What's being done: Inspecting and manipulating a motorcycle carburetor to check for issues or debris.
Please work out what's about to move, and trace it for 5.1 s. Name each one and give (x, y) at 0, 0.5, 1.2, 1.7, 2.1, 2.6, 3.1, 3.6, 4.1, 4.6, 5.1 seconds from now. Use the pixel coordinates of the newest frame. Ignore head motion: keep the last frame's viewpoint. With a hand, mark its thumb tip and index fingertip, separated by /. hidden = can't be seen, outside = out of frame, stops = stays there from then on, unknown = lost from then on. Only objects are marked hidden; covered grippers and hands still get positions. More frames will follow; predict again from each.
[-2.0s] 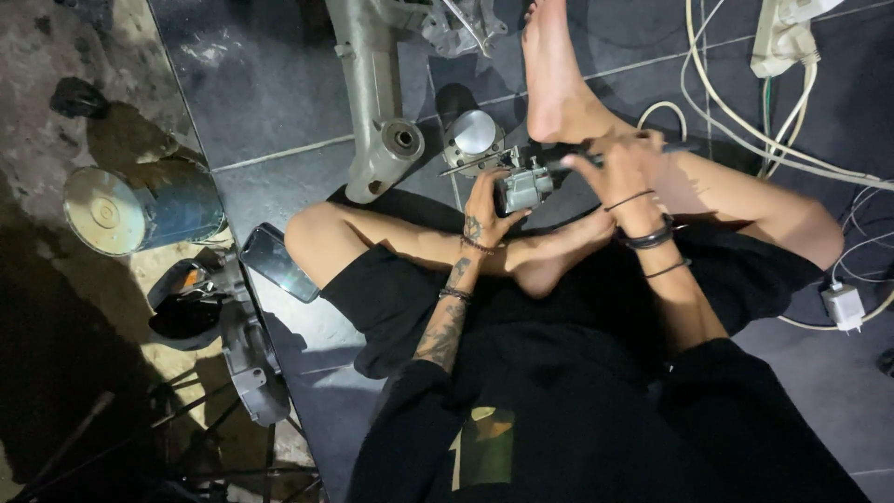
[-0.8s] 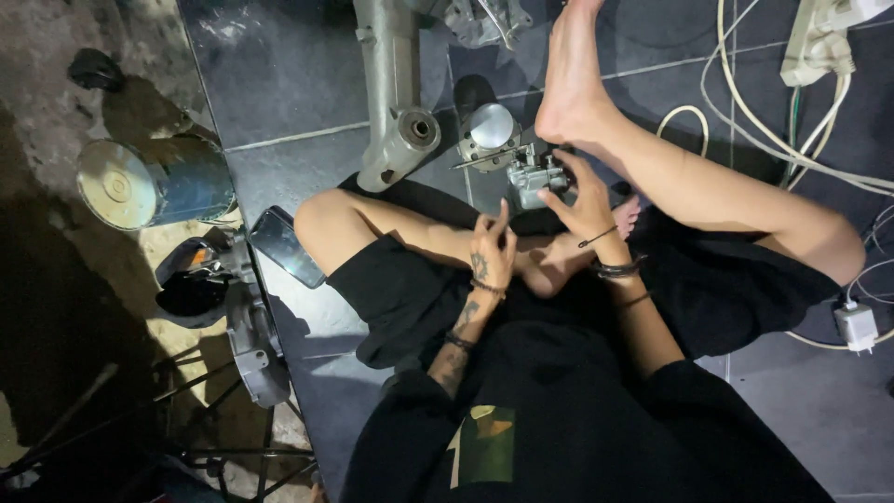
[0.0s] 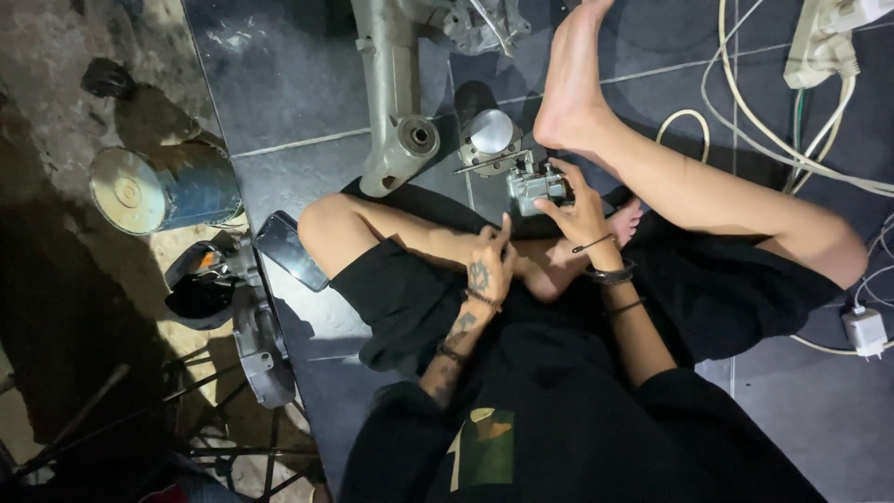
silver metal carburetor: (536, 189) (541, 190) (536, 204) (535, 199) (536, 202) (529, 198) (532, 202) (536, 189) (544, 170) (533, 166) (544, 161)
dark cleaning brush: (504, 232) (505, 198) (508, 185) (504, 184) (507, 184) (465, 199) (497, 197) (498, 177) (479, 199) (555, 214) (599, 195)
left hand: (511, 246)/(512, 216) (508, 202)/(511, 176) (506, 196)/(520, 181) (498, 197)/(513, 187) (495, 191)/(511, 184) (459, 201)/(462, 197) (490, 209)/(503, 197) (489, 193)/(503, 178) (491, 203)/(487, 183) (559, 197)/(551, 178) (543, 182)/(552, 147)
right hand: (536, 202)/(553, 161) (537, 202)/(554, 160) (533, 206)/(550, 159) (537, 205)/(554, 173) (535, 206)/(551, 173) (532, 206)/(546, 174) (532, 209)/(545, 176) (536, 194)/(555, 171) (536, 180)/(566, 158) (563, 212)/(556, 205) (606, 202)/(595, 210)

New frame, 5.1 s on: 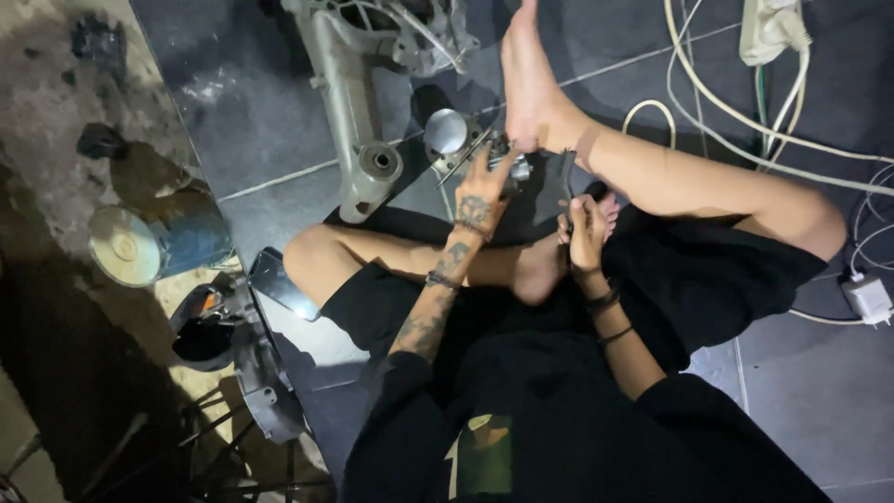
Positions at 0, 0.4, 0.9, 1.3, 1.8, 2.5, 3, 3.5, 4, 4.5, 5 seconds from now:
silver metal carburetor: (511, 166) (509, 185) (507, 183) (508, 177) stops
dark cleaning brush: (568, 193) (563, 188) (533, 207) (528, 199) (523, 192) (518, 199) (520, 205) (588, 173) (580, 176) (528, 202) (552, 201)
left hand: (513, 186)/(516, 152) (522, 204)/(504, 158) (515, 203)/(492, 162) (516, 201)/(491, 160) (518, 202)/(492, 159) (514, 196)/(488, 155) (518, 200)/(493, 159) (469, 213)/(463, 189) (553, 215)/(563, 225) (522, 205)/(493, 143) (518, 200)/(494, 151)
right hand: (576, 200)/(567, 208) (570, 201)/(563, 207) (538, 235)/(532, 207) (533, 225)/(528, 200) (530, 212)/(525, 188) (522, 221)/(518, 199) (523, 223)/(519, 201) (596, 182)/(592, 158) (592, 186)/(586, 165) (533, 223)/(529, 197) (561, 220)/(552, 203)

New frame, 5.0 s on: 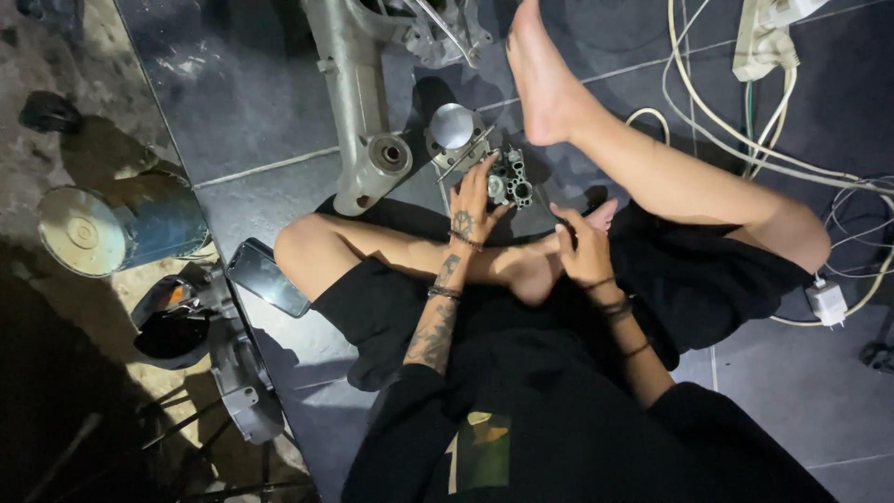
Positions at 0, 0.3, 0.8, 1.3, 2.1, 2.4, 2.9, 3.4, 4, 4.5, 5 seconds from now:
dark cleaning brush: (550, 208) (543, 184) (546, 194) (550, 201) (549, 196) (560, 187) (551, 189) (535, 198) (527, 189) (522, 198) (526, 182)
right hand: (558, 228)/(550, 211) (545, 190)/(538, 174) (546, 196)/(539, 184) (547, 204)/(541, 192) (546, 200)/(540, 188) (563, 197)/(556, 182) (556, 203)/(545, 180) (545, 211)/(533, 191) (533, 201)/(530, 187) (529, 212)/(523, 192) (537, 197)/(528, 175)

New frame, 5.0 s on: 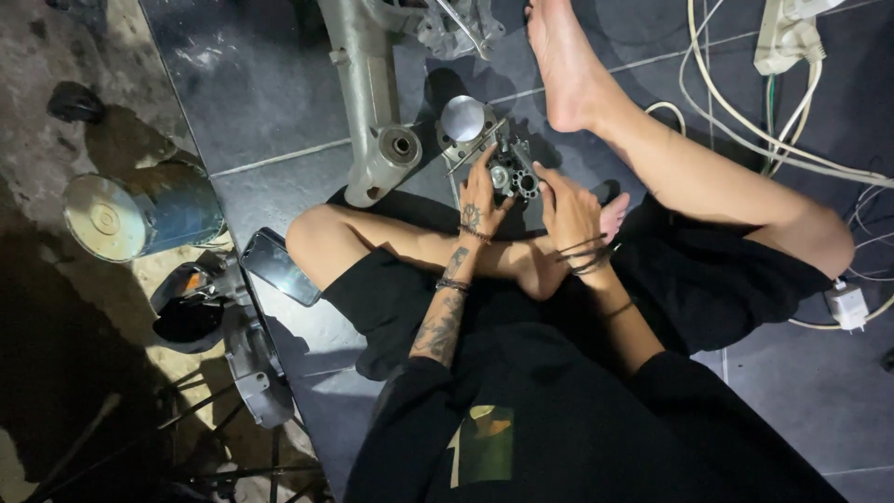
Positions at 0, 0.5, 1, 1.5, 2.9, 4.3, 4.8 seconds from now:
dark cleaning brush: (532, 172) (532, 184) (533, 177) (537, 183) (538, 204) (538, 198) (580, 191)
right hand: (543, 187)/(534, 164) (544, 197)/(536, 176) (544, 190)/(534, 170) (549, 196)/(538, 176) (549, 221)/(538, 204) (548, 215)/(537, 195) (584, 195)/(578, 188)

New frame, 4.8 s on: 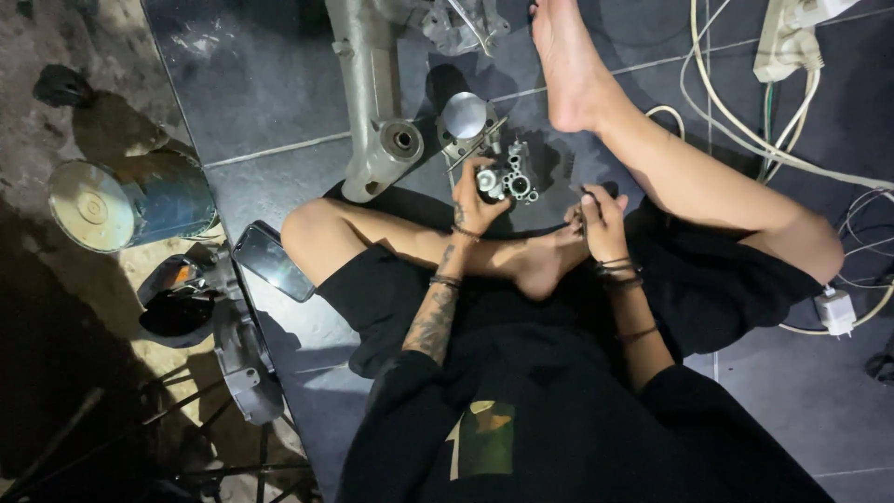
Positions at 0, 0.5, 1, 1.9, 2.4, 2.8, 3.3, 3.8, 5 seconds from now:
silver metal carburetor: (506, 179) (523, 207) (536, 185) (524, 177) stops
dark cleaning brush: (581, 193) (579, 174) (566, 148) (550, 146) (545, 210) (545, 193) (533, 190) (533, 198) (550, 201)
left hand: (512, 199)/(491, 162) (515, 234)/(503, 176) (528, 209)/(519, 155) (513, 209)/(507, 154) (506, 212)/(508, 160) (502, 206)/(505, 161) (505, 205)/(508, 162) (500, 208)/(504, 158) (531, 190)/(521, 150)
right hand: (585, 197)/(579, 190) (537, 206)/(573, 174) (549, 162)/(565, 175) (559, 153)/(553, 129) (541, 230)/(542, 196) (543, 204)/(543, 169) (537, 210)/(535, 179) (533, 215)/(528, 185) (552, 220)/(548, 186)

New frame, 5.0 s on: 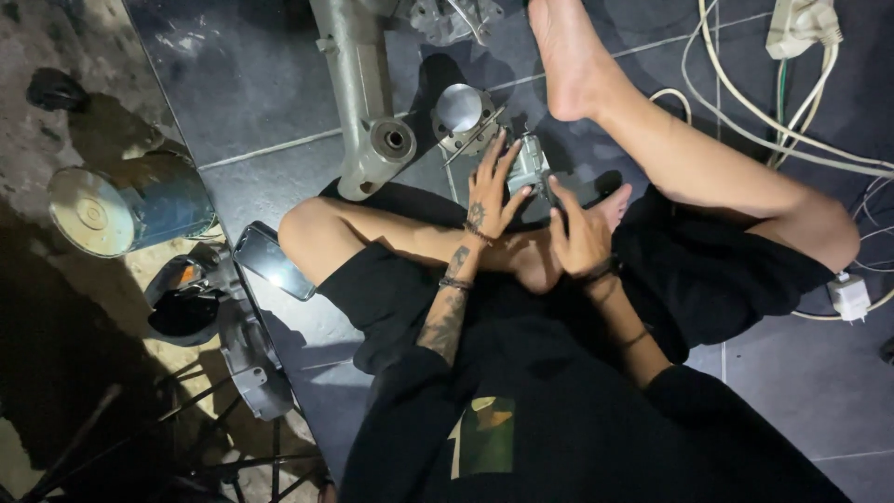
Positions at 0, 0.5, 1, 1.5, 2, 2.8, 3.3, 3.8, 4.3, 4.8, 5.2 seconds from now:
dark cleaning brush: (550, 193) (543, 197) (526, 154) (545, 156) (546, 161) (538, 153) (535, 156) (563, 156) (552, 156) (555, 164) (552, 153)
left hand: (531, 182)/(520, 141) (535, 186)/(524, 142) (529, 186)/(495, 135) (531, 186)/(506, 140) (531, 187)/(507, 141) (530, 187)/(509, 142) (530, 187)/(510, 145) stops
right hand: (553, 212)/(548, 177) (544, 220)/(540, 186) (527, 170)/(523, 138) (554, 176)/(549, 148) (556, 179)/(541, 153) (551, 169)/(533, 144) (554, 172)/(533, 155) (567, 176)/(562, 142) (556, 166)/(556, 146) (565, 178)/(558, 158) (562, 165)/(554, 147)

